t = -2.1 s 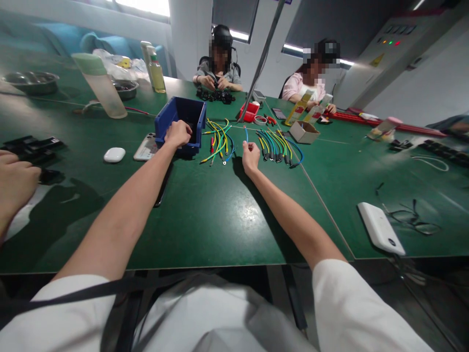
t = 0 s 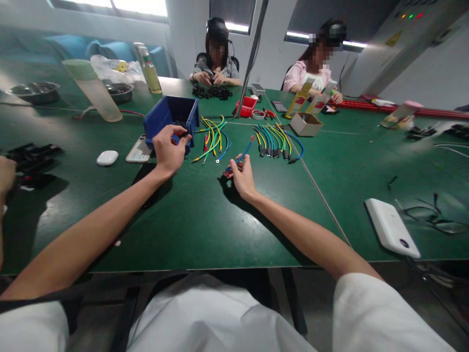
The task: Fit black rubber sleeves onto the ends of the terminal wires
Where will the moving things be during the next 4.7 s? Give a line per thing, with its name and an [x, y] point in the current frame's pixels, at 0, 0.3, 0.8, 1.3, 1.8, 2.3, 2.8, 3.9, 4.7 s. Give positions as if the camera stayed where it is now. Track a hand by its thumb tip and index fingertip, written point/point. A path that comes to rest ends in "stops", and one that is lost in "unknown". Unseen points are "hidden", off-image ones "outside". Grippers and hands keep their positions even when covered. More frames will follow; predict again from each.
black rubber sleeve: [178, 139] [210, 156] [216, 169] [215, 167] [214, 168] [214, 167] [214, 167] [216, 168] [217, 169]
left hand: [188, 137]/[185, 133] [216, 161]/[211, 155] [222, 174]/[217, 170] [220, 171]/[218, 167] [217, 170]/[217, 167] [216, 170]/[217, 166] [216, 170]/[217, 166] [219, 171]/[219, 168] [220, 172]/[221, 169]
right hand: [230, 160]/[235, 160] [231, 160]/[236, 160] [235, 158]/[240, 159] [239, 158]/[246, 161] [237, 164]/[245, 165] [235, 164]/[244, 166] stops

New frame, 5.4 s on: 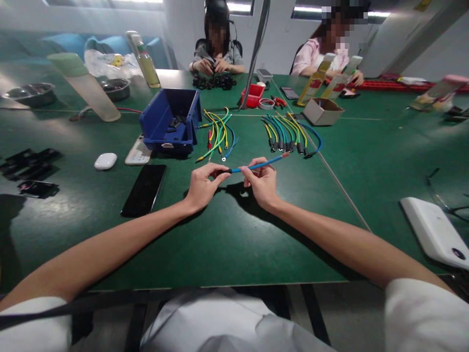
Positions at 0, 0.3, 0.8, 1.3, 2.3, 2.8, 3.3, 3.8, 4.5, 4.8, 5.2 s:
black rubber sleeve: [226, 170] [228, 172] [228, 173] [228, 174] [229, 173] [229, 173] [229, 175] [230, 174] [238, 176] [239, 178] [238, 181]
left hand: [229, 174]/[229, 172] [230, 176]/[230, 173] [231, 177]/[231, 173] [232, 180]/[231, 172] [232, 179]/[231, 173] [232, 180]/[231, 173] [233, 179]/[231, 173] [233, 180]/[232, 173] [232, 190]/[241, 181] [231, 195]/[244, 185] [234, 194]/[240, 190]

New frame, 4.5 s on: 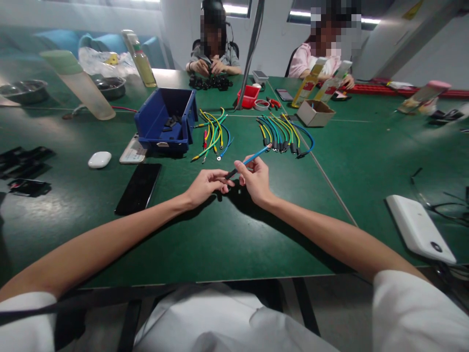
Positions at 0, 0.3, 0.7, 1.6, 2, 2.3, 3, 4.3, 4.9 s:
blue terminal wire: [249, 160] [249, 158] [247, 161] [241, 160] [238, 158] stops
left hand: [226, 187]/[235, 179] [225, 192]/[237, 183] [228, 191]/[234, 187] [227, 177]/[231, 183] [231, 179]/[229, 184] [232, 180]/[228, 184] [233, 182]/[228, 188] [233, 183]/[229, 186] [229, 186]/[234, 181]
right hand: [237, 162]/[244, 164] [236, 161]/[244, 164] [235, 164]/[243, 167] [232, 163]/[237, 165] [230, 164]/[227, 160] [230, 165]/[225, 159] [230, 169]/[227, 164] [230, 170]/[228, 158] [234, 166]/[234, 154]

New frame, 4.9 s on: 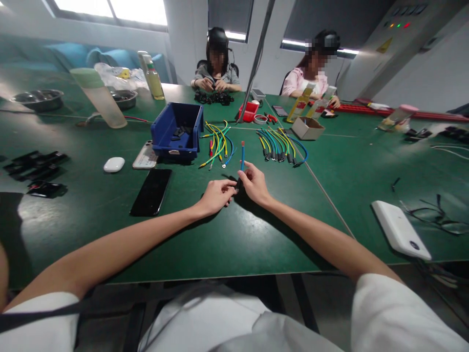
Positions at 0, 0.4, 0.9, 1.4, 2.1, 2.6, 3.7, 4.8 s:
blue terminal wire: [243, 164] [247, 156] [233, 131] [243, 129] [260, 135] [258, 137] [256, 142] hidden
black rubber sleeve: [240, 183] [244, 174] [237, 151] hidden hidden hidden hidden hidden
right hand: [240, 172]/[240, 162] [244, 162]/[245, 154] [234, 142]/[234, 133] [246, 138]/[245, 131] [260, 144]/[261, 139] [259, 146]/[260, 140] [261, 144]/[262, 145] [246, 143]/[243, 144]

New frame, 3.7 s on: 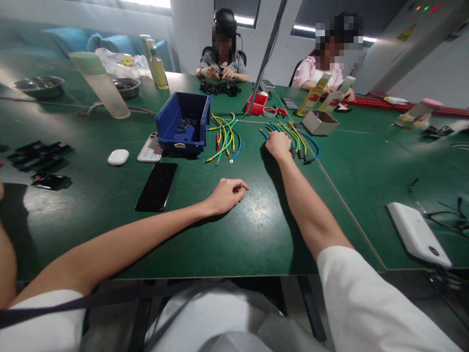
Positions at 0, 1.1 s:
right hand: [271, 139]/[271, 139] [255, 137]/[252, 138]

